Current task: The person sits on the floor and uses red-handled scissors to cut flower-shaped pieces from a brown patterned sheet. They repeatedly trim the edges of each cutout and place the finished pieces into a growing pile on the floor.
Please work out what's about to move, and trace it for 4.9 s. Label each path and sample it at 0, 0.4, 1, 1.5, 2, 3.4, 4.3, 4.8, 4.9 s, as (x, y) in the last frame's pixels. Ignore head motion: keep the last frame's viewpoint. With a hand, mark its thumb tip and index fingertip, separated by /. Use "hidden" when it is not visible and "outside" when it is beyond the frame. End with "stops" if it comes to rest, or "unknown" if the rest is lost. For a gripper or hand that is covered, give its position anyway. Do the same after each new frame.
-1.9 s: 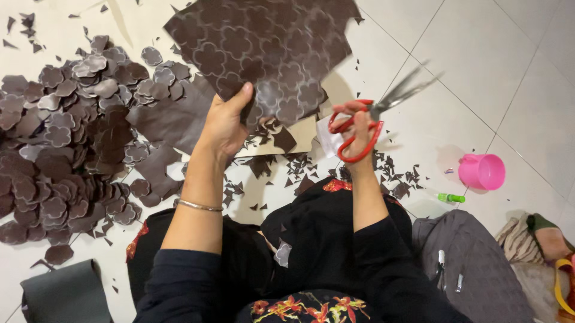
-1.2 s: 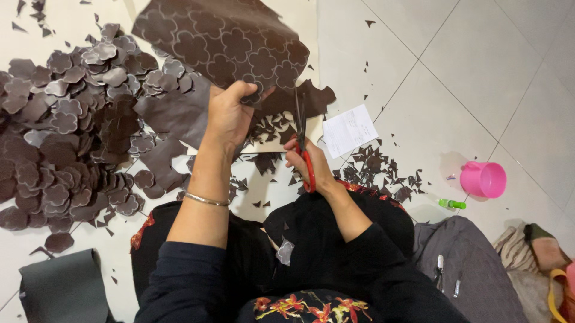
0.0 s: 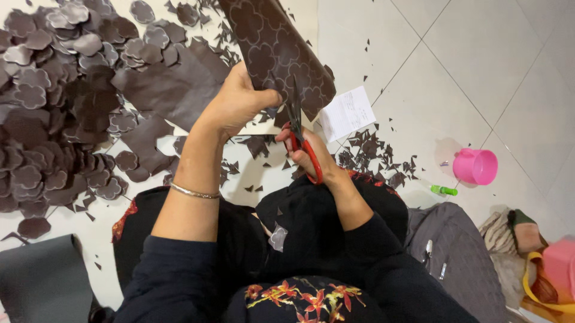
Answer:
red-handled scissors: (298, 135) (300, 137) (305, 132) (306, 132) (308, 130) (313, 129) stops
brown flower-patterned sheet: (277, 52) (282, 63) (285, 57) (287, 58) (290, 58) (291, 65) (293, 66) (297, 68) (297, 68)
left hand: (280, 97)/(283, 72) (280, 101)/(285, 76) (292, 94)/(291, 73) (294, 94)/(292, 71) (297, 98)/(296, 74) (293, 102)/(294, 76) (296, 108)/(298, 78) (293, 110)/(296, 83) (293, 106)/(297, 78)
right hand: (296, 154)/(280, 141) (307, 158)/(284, 144) (312, 151)/(285, 141) (317, 148)/(285, 140) (320, 146)/(287, 141) (331, 150)/(305, 150) (331, 150)/(308, 152) stops

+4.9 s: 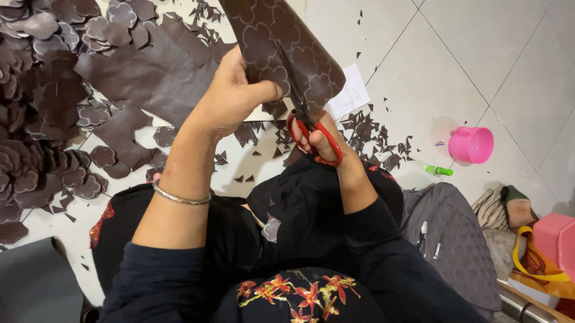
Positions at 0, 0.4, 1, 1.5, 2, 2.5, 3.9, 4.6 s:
red-handled scissors: (304, 114) (301, 107) (303, 110) (309, 117) (315, 126) (317, 125) (301, 116) (300, 115)
brown flower-patterned sheet: (283, 47) (284, 44) (296, 48) (304, 55) (303, 59) (302, 62) (298, 70) (301, 75)
left hand: (281, 89)/(284, 58) (278, 59)/(256, 39) (283, 70)/(273, 8) (285, 78)/(281, 14) (281, 85)/(284, 20) (280, 90)/(292, 28) (275, 103)/(300, 39) (275, 107)/(302, 45)
right hand: (320, 138)/(300, 138) (304, 129)/(293, 127) (313, 134)/(293, 127) (326, 141)/(306, 132) (330, 145)/(314, 135) (335, 144)/(312, 107) (298, 147)/(290, 125) (296, 135)/(297, 106)

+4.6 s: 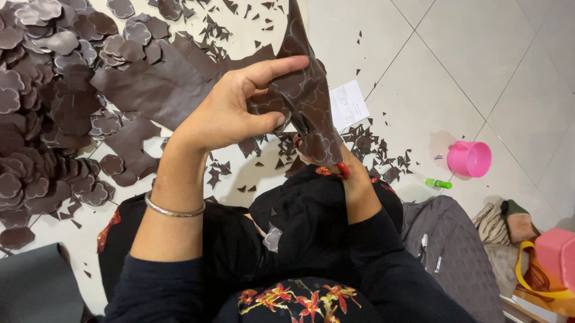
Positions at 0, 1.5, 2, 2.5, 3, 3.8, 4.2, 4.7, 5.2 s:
red-handled scissors: (302, 128) (294, 122) (290, 126) (292, 127) (296, 129) stops
left hand: (278, 119)/(305, 62) (281, 102)/(284, 29) (279, 106)/(288, 35) (275, 106)/(290, 38) (281, 113)/(299, 41) (281, 116)/(300, 42) (281, 116)/(301, 42) (281, 118)/(303, 41) (283, 105)/(287, 25)
right hand: (297, 147)/(299, 119) (291, 135)/(287, 122) (286, 132)/(281, 121) (288, 137)/(281, 129) (293, 132)/(285, 127) (297, 136)/(284, 136) (299, 136)/(285, 138) (301, 133)/(285, 139) (300, 135)/(282, 143)

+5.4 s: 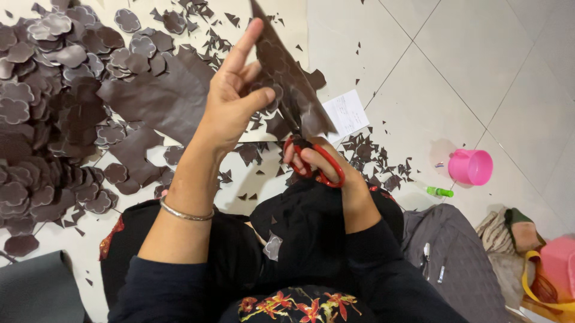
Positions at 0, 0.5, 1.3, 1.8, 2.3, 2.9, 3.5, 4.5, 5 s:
red-handled scissors: (302, 144) (328, 118) (355, 118) (332, 116) (290, 140) (295, 141) (298, 141) (296, 140) (300, 138)
brown flower-patterned sheet: (287, 79) (249, 59) (262, 93) (232, 59) (231, 63) (232, 76) (233, 75) (252, 68) (242, 82)
left hand: (270, 97)/(254, 27) (270, 93)/(259, 61) (289, 115)/(290, 117) (249, 79)/(258, 82) (252, 77)/(261, 84) (267, 80)/(278, 82) (264, 82)/(274, 84) (259, 78)/(269, 85) (281, 92)/(286, 94)
right hand: (306, 152)/(293, 162) (323, 130)/(307, 134) (322, 114)/(331, 115) (309, 121)/(309, 120) (277, 151)/(279, 153) (283, 152)/(289, 156) (285, 153)/(298, 160) (287, 153)/(290, 156) (304, 147)/(288, 156)

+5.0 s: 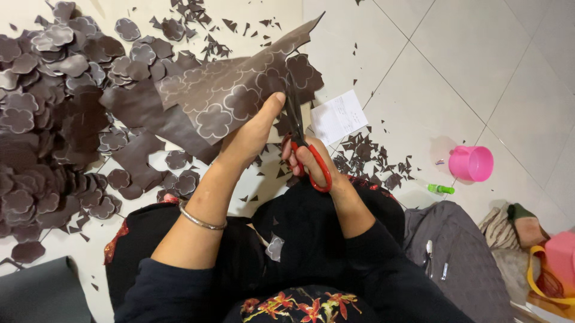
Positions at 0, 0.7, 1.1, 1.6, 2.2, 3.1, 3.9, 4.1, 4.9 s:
red-handled scissors: (300, 139) (303, 138) (303, 139) (302, 139) (300, 139) (298, 138) (334, 119) (348, 116) (322, 116)
brown flower-patterned sheet: (241, 86) (253, 77) (254, 77) (252, 78) (249, 77) (249, 75) (248, 64) (273, 90) (256, 91)
left hand: (279, 95)/(285, 97) (282, 101)/(285, 95) (282, 100)/(287, 94) (282, 98)/(288, 96) (281, 98)/(287, 102) (281, 99)/(285, 95) (256, 102)/(257, 100) (280, 117)/(283, 113) (269, 97)/(264, 87)
right hand: (303, 148)/(288, 158) (307, 149)/(296, 160) (305, 149)/(297, 161) (303, 147)/(299, 162) (300, 148)/(297, 164) (301, 143)/(297, 162) (325, 132)/(313, 129) (308, 131)/(322, 122) (285, 131)/(300, 129)

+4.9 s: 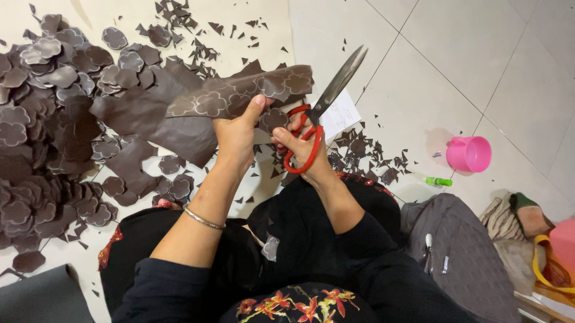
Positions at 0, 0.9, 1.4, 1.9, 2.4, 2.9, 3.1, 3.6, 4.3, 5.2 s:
red-handled scissors: (314, 115) (329, 112) (305, 138) (300, 140) (298, 145) (298, 145) (298, 145) (301, 147) stops
brown flower-patterned sheet: (247, 92) (251, 82) (224, 68) (218, 79) (238, 87) (238, 85) (238, 85) (241, 85) (248, 90) (241, 61)
left hand: (261, 98)/(255, 89) (266, 106)/(267, 100) (231, 89)/(229, 80) (231, 105)/(237, 93) (240, 117)/(244, 107) (240, 118)/(244, 110) (239, 117)/(245, 108) (245, 120)/(261, 103) (247, 124)/(259, 115) (245, 133)/(263, 66)
right hand: (278, 131)/(294, 128) (310, 114)/(294, 113) (296, 157)/(292, 143) (289, 157)/(292, 149) (292, 163)/(296, 157) (292, 162)/(295, 158) (293, 163)/(294, 156) (295, 167)/(303, 161) (302, 166)/(316, 163) (310, 172)/(315, 166)

